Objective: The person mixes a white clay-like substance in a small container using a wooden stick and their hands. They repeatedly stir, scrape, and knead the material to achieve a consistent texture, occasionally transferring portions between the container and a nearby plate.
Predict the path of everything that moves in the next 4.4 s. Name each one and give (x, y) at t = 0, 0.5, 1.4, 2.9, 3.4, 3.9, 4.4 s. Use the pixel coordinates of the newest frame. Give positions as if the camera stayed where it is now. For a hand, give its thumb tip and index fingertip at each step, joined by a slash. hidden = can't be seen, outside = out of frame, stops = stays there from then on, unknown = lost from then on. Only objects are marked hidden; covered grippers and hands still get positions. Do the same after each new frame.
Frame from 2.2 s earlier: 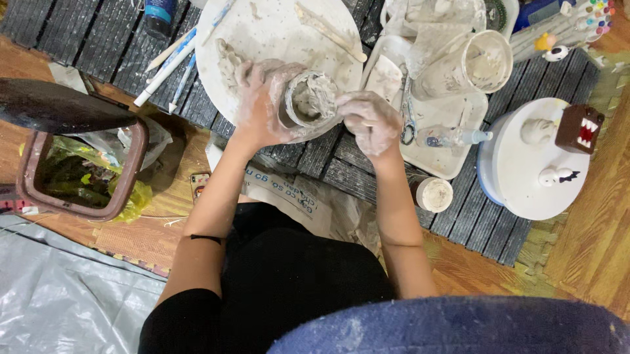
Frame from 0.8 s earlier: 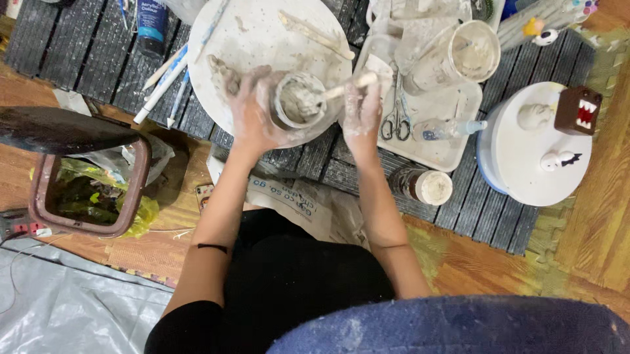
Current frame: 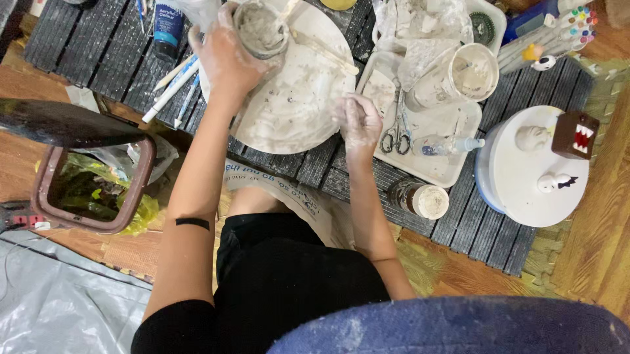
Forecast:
small round container of clay paste: (261, 31) (255, 34) (274, 31) (264, 52) stops
wooden stirring stick: (288, 12) (276, 6) (302, 3) (276, 23) stops
long wooden sculpting tool: (324, 52) (339, 52) hidden (316, 40) stops
lump of white clay: hidden hidden hidden (239, 76) (248, 112) (299, 125) (273, 109)
left hand: (278, 60)/(232, 5) (273, 69)/(222, 9) (284, 71)/(247, 12) (252, 95)/(232, 42) (264, 126)/(238, 96) (302, 138)/(291, 101) (271, 106)/(282, 93)
right hand: (349, 100)/(346, 91) (359, 69)/(362, 62) (348, 88)/(341, 93) (304, 91)/(302, 66) (310, 121)/(300, 95) (342, 84)/(334, 115) (393, 123)/(338, 69)

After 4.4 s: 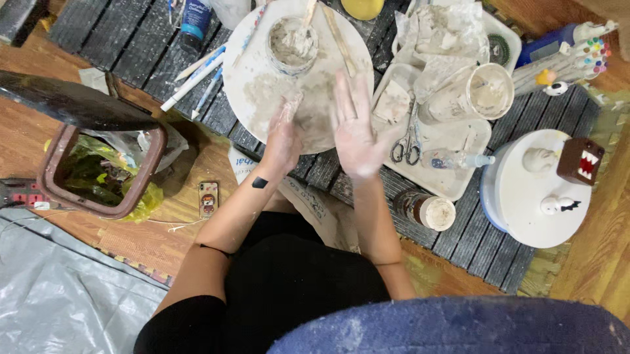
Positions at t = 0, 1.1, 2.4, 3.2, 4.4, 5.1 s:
lump of white clay: (292, 102) (336, 95) (298, 100) (322, 119) (299, 108) (312, 110)
left hand: (290, 100)/(300, 90) (243, 85)/(292, 79) (302, 103)/(311, 87) (308, 136)/(309, 125) (282, 91)/(287, 105) (299, 112)/(304, 112)
right hand: (409, 122)/(359, 68) (343, 94)/(336, 75) (356, 103)/(341, 90) (313, 118)/(310, 112) (308, 119)/(309, 100) (319, 115)/(323, 112)

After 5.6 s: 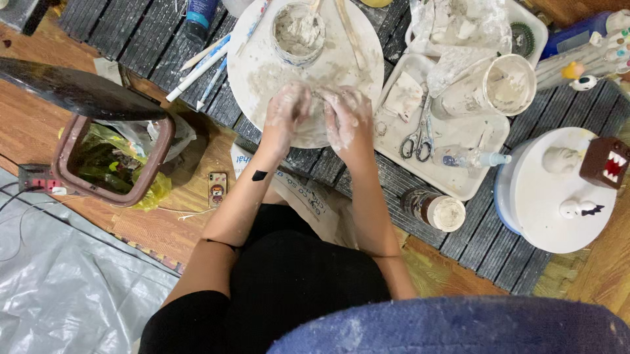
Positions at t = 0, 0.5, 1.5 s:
lump of white clay: (316, 99) (318, 105) (333, 87)
left hand: (296, 91)/(304, 102) (318, 110)/(320, 107) (343, 76)/(334, 76)
right hand: (330, 104)/(323, 91) (328, 108)/(323, 98) (345, 80)/(338, 75)

